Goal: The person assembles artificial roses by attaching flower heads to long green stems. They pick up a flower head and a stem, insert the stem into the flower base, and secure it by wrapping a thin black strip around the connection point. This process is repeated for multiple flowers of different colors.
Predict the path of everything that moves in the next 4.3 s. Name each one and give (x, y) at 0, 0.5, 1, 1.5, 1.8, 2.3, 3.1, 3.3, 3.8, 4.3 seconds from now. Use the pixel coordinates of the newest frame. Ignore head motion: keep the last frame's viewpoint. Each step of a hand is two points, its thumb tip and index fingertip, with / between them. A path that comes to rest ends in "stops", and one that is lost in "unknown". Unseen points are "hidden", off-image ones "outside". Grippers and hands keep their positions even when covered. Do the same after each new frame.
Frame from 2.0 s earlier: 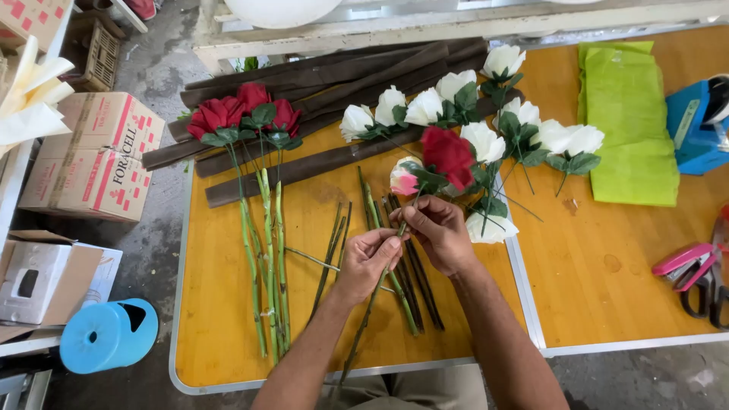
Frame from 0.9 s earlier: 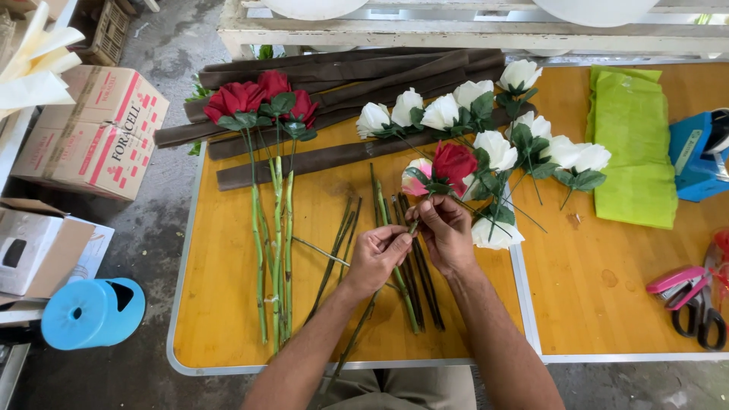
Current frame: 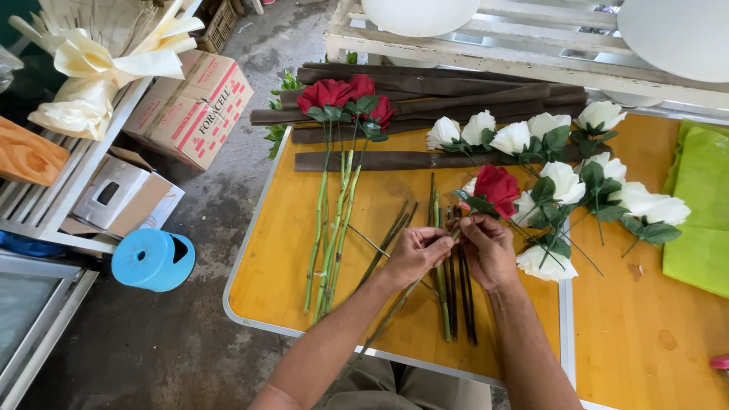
red artificial rose: (494, 190) (428, 108) (333, 98) (339, 92) (349, 93) stops
long green stem: (401, 298) (363, 269) (314, 245) (322, 241) (328, 239) stops
bunch of green and brown stems: (451, 273) (451, 273) (451, 273) (451, 273) (451, 273) (450, 273) (436, 263) (426, 265) (429, 273) (431, 278)
left hand: (454, 239)/(456, 245) (395, 183)/(399, 179) (328, 158)/(326, 143) (344, 157)/(327, 142) (363, 184)/(321, 148) (345, 192)/(322, 165) (449, 257)/(438, 233) (447, 270)/(434, 252) (441, 277)/(423, 247) (405, 201)/(401, 198)
right hand: (463, 218)/(461, 224) (505, 205)/(485, 216) (493, 208)/(479, 224) (464, 216)/(463, 233) (469, 214)/(467, 230) (424, 238)/(422, 231) (448, 279)/(449, 261) (425, 287)/(424, 273) (426, 287)/(434, 262) (477, 254)/(481, 243)

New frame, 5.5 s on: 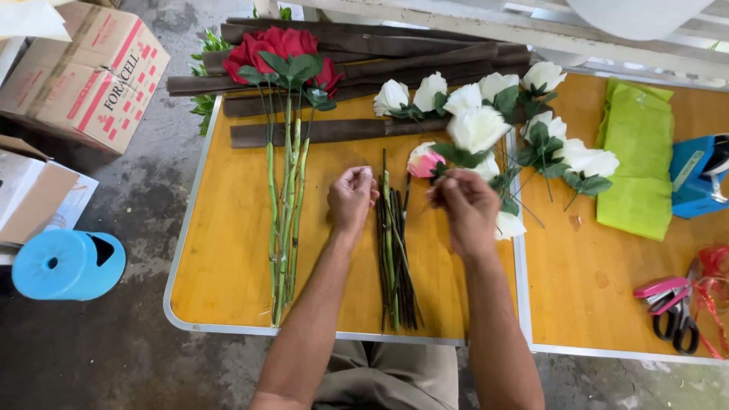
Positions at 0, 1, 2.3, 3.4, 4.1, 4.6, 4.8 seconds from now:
white artificial rose: (475, 133) (571, 155) (535, 127) (544, 133) (534, 130) (511, 146) (506, 141)
dark brown stem: hidden (409, 233) (418, 162) (402, 254) stops
left hand: (366, 173)/(371, 171) (434, 182)/(424, 190) (404, 106)/(423, 106) (441, 205)/(443, 190) (442, 208)/(443, 193) (440, 210)/(442, 200) (441, 210)/(443, 204)
right hand: (448, 182)/(450, 176) (498, 173)/(503, 164) (471, 169)/(469, 167) (473, 170)/(471, 172) (465, 171)/(466, 174) (467, 169)/(460, 169) (466, 170)/(463, 177)

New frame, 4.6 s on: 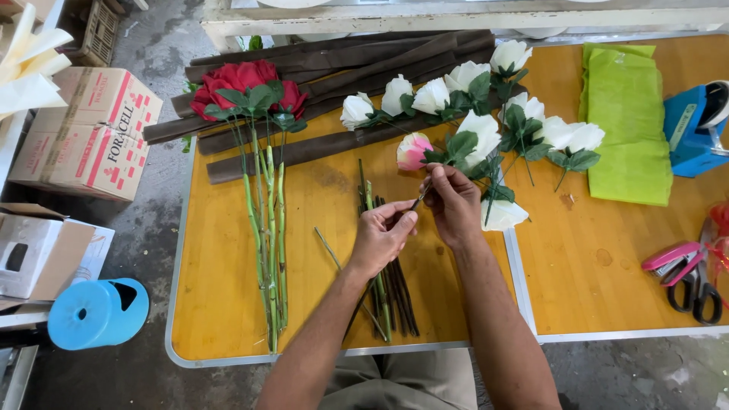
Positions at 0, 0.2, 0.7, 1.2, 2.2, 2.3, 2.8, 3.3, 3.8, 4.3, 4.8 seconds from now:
white artificial rose: (475, 139) (471, 134) (455, 133) (460, 143) (448, 145) (447, 144) (423, 121) (297, 98) (310, 111) stops
dark brown stem: (379, 269) (380, 269) (379, 271) (378, 268) (379, 273) (379, 274) (361, 270) (323, 238) stops
thin dark green stem: hidden hidden hidden hidden hidden hidden (364, 246) (364, 246) (364, 246) (385, 233) (379, 214)
bunch of green and brown stems: (387, 268) (387, 268) (387, 268) (387, 268) (387, 268) (387, 268) (387, 268) (386, 266) (403, 260) stops
thin olive green stem: (350, 284) (350, 284) (350, 284) (350, 284) (350, 284) (350, 284) (350, 284) (353, 275) (369, 273) stops
left hand: (412, 216)/(415, 205) (414, 215)/(417, 208) (413, 216)/(418, 208) (407, 206)/(414, 200) (410, 212)/(413, 208) (410, 211)/(413, 207) (388, 195)/(392, 190) (308, 180)/(304, 156) (318, 178)/(317, 165) (390, 179)/(378, 177) (371, 157)/(370, 155)
right hand: (435, 169)/(429, 170) (436, 170)/(435, 177) (429, 171)/(433, 183) (421, 174)/(422, 184) (424, 174)/(426, 186) (423, 175)/(424, 186) (412, 181)/(406, 193) (357, 265)/(359, 257) (416, 217)/(410, 207) (433, 200)/(427, 195) (433, 198)/(427, 192)

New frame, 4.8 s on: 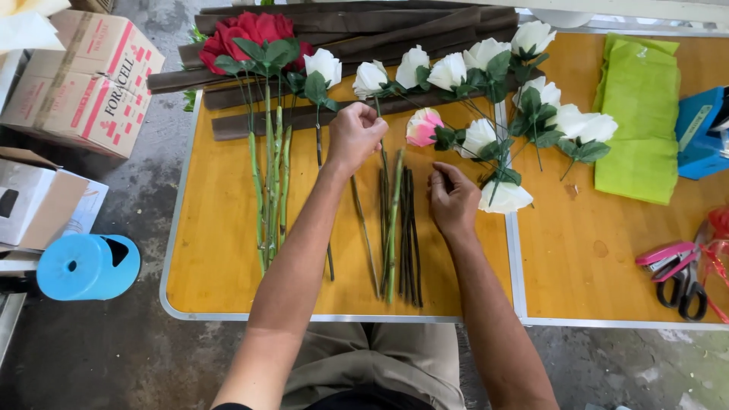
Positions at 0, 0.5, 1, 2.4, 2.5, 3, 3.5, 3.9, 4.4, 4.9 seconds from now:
white artificial rose: (371, 80) (371, 80) (371, 80) (439, 6) outside (571, 81) (590, 50) (573, 74) (559, 51) (557, 51)
pink and cream artificial rose: (425, 128) (425, 128) (425, 128) (416, 116) (410, 123) (408, 133) stops
thin dark green stem: (385, 177) (364, 172) (358, 206) (341, 194) (344, 196) (371, 200) (388, 191) stops
left hand: (379, 123)/(378, 122) (366, 131)/(375, 121) (375, 147)/(381, 131) (368, 145)/(372, 126) (373, 147)/(379, 128) (397, 158)/(406, 141) (402, 163)/(411, 145) (408, 165)/(417, 148) (412, 169)/(421, 153) (413, 169)/(421, 154)
right hand: (437, 172)/(431, 166) (434, 173)/(430, 165) (428, 179)/(423, 170) (431, 65)/(436, 57) (476, 60)/(476, 52) (484, 122)/(475, 117) (479, 126)/(467, 125) (457, 129)/(458, 120) (451, 131)/(450, 130) (448, 130)/(447, 131)

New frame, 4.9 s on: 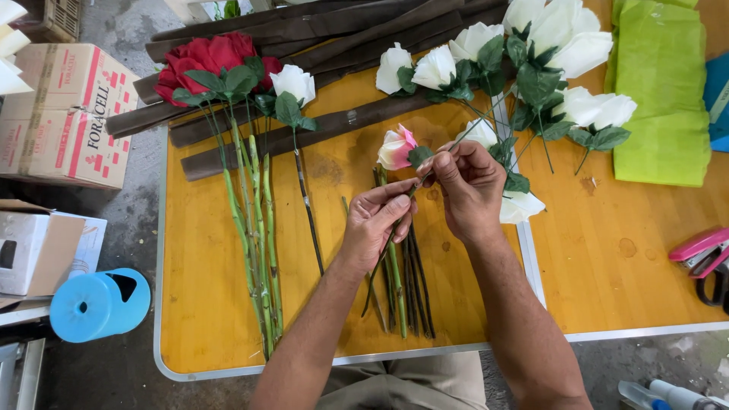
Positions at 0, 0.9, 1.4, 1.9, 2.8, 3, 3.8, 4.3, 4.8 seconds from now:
white artificial rose: (564, 43) (544, 40) (544, 38) (496, 37) (481, 66) (475, 68) (449, 78) (472, 79) (473, 84)
right hand: (442, 153)/(442, 152) (442, 154)/(439, 155) (434, 156)/(434, 158) (422, 161)/(418, 170) (432, 150)/(432, 158) (423, 154)/(422, 164) (423, 153)/(422, 163) (439, 148)/(434, 146) (436, 151)/(434, 157)

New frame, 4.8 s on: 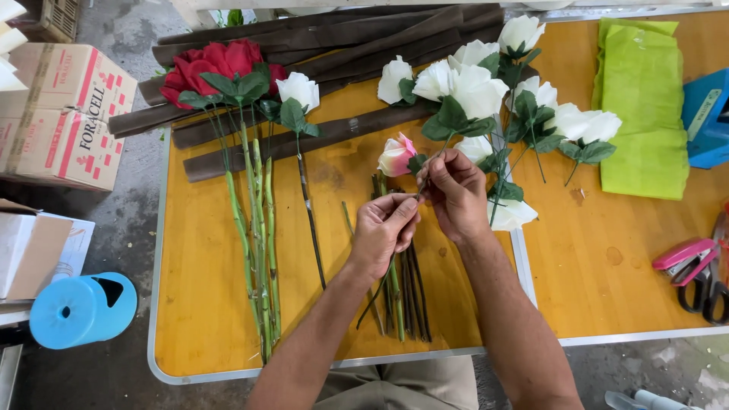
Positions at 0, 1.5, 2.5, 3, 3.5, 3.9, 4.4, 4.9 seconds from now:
white artificial rose: (473, 97) (438, 94) (332, 106) stops
thin dark green stem: (391, 262) (382, 256) (325, 251) (332, 241) stops
left hand: (415, 201)/(422, 198) (399, 190)/(405, 189) (335, 192)/(328, 176) (363, 171)/(363, 164) (343, 176)/(347, 168) (346, 178)/(351, 169) (341, 177)/(347, 168) (319, 177)/(324, 168)
right hand: (437, 159)/(434, 164) (420, 164)/(411, 174) (462, 156)/(451, 152) (490, 142)/(490, 134) (510, 160)/(498, 149) (545, 171)/(520, 160) (524, 155)/(522, 154) (512, 154)/(507, 151)

